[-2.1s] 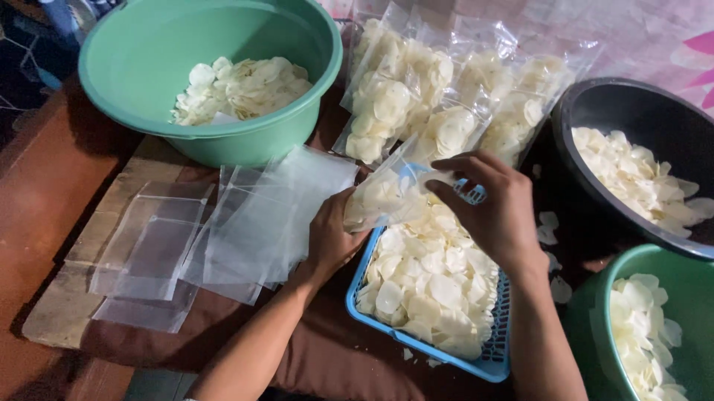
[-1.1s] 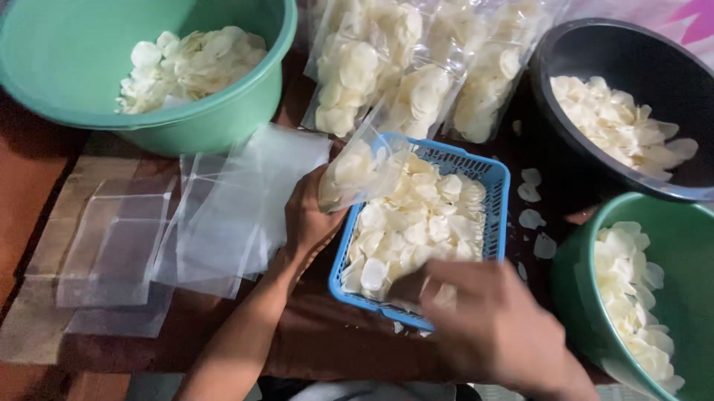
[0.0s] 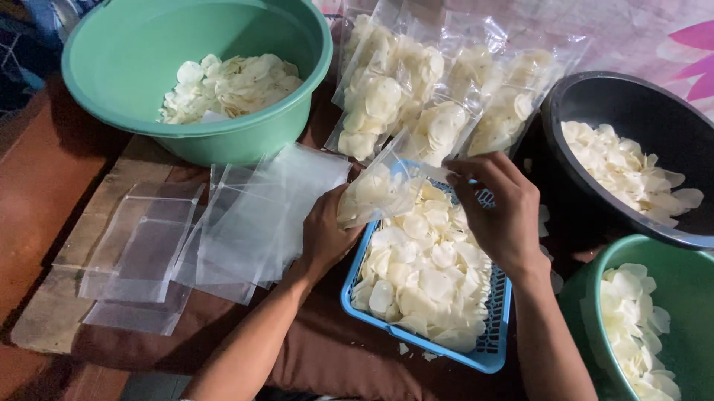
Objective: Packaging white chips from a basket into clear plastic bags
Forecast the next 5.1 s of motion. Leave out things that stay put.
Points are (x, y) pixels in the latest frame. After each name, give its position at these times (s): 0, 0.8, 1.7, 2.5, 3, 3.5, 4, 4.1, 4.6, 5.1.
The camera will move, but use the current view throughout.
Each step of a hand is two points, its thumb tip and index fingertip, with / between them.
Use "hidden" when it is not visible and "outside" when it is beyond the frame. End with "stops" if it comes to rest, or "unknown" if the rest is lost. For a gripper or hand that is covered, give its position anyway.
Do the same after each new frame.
right hand: (449, 175)/(444, 165) (405, 182)/(407, 183) (424, 208)/(421, 209) (400, 171)/(405, 172) (403, 178)/(394, 174) (402, 214)/(407, 202) (462, 161)/(466, 150) (462, 162)/(465, 156) (415, 158)/(417, 168) (416, 182)/(416, 186)

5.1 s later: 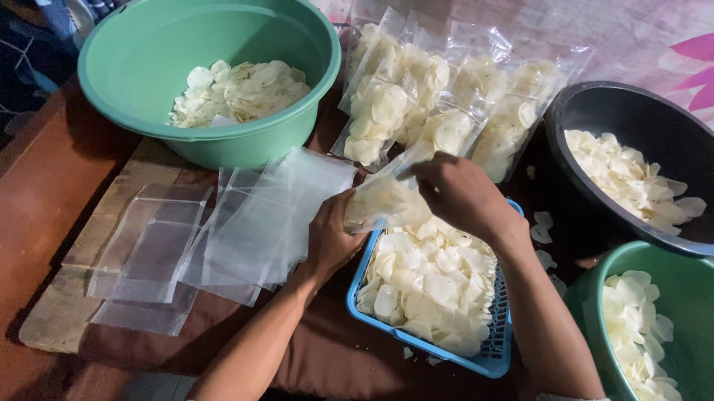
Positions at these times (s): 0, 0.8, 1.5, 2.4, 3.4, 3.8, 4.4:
white chip: hidden (400, 231) (418, 168) hidden hidden hidden hidden
right hand: (423, 185)/(423, 189) (415, 226)/(417, 225) (428, 170)/(429, 161) (416, 228)/(419, 216) (431, 186)/(436, 156) (430, 198)/(423, 193) (413, 230)/(415, 222)

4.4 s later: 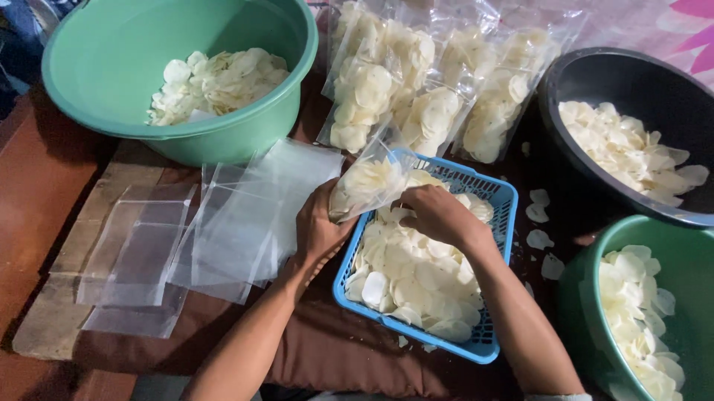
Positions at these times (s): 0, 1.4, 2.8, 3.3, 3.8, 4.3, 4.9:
white chip: hidden hidden (419, 164) (387, 202) (381, 199) hidden hidden
right hand: (403, 220)/(406, 212) (406, 159)/(395, 151) (437, 158)/(435, 150) (404, 195)/(402, 188) (400, 202)/(393, 190) (403, 166)/(398, 145) (432, 203)/(431, 205)

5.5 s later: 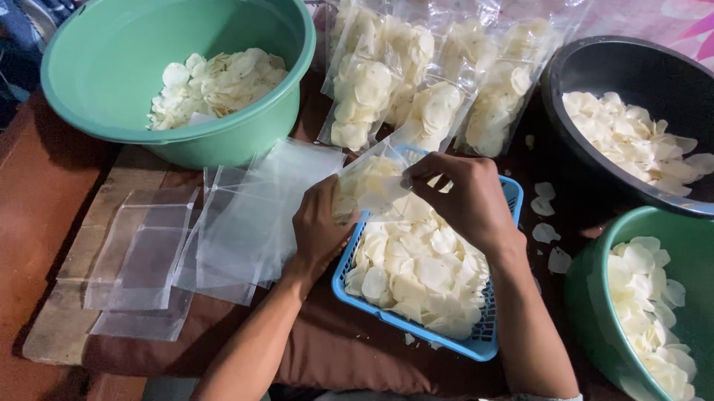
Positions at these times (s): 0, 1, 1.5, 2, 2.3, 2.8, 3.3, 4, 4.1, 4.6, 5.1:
white chip: hidden hidden (431, 159) (410, 168) hidden hidden hidden hidden hidden hidden hidden
white chip: hidden hidden hidden hidden hidden hidden hidden hidden hidden (452, 150) (414, 179)
right hand: (416, 186)/(410, 175) (401, 219)/(408, 209) (450, 168)/(444, 169) (426, 171)/(424, 173) (418, 176)/(417, 184) (423, 178)/(420, 185) (441, 186)/(423, 190) (443, 206)/(434, 187) (447, 207)/(438, 192) (464, 153)/(460, 138) (436, 171)/(431, 176)

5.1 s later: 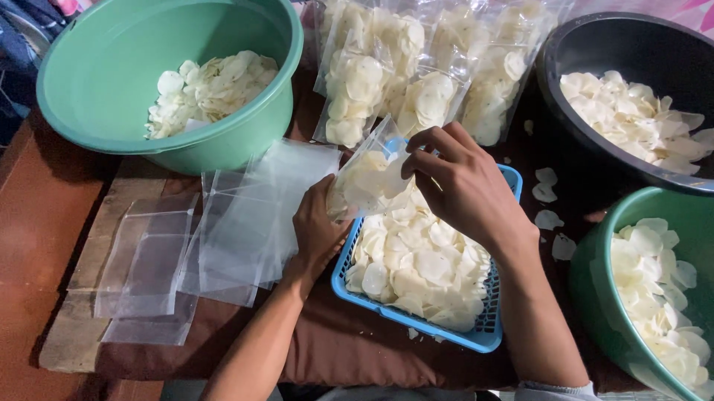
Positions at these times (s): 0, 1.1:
right hand: (419, 166)/(414, 171) (444, 176)/(430, 163)

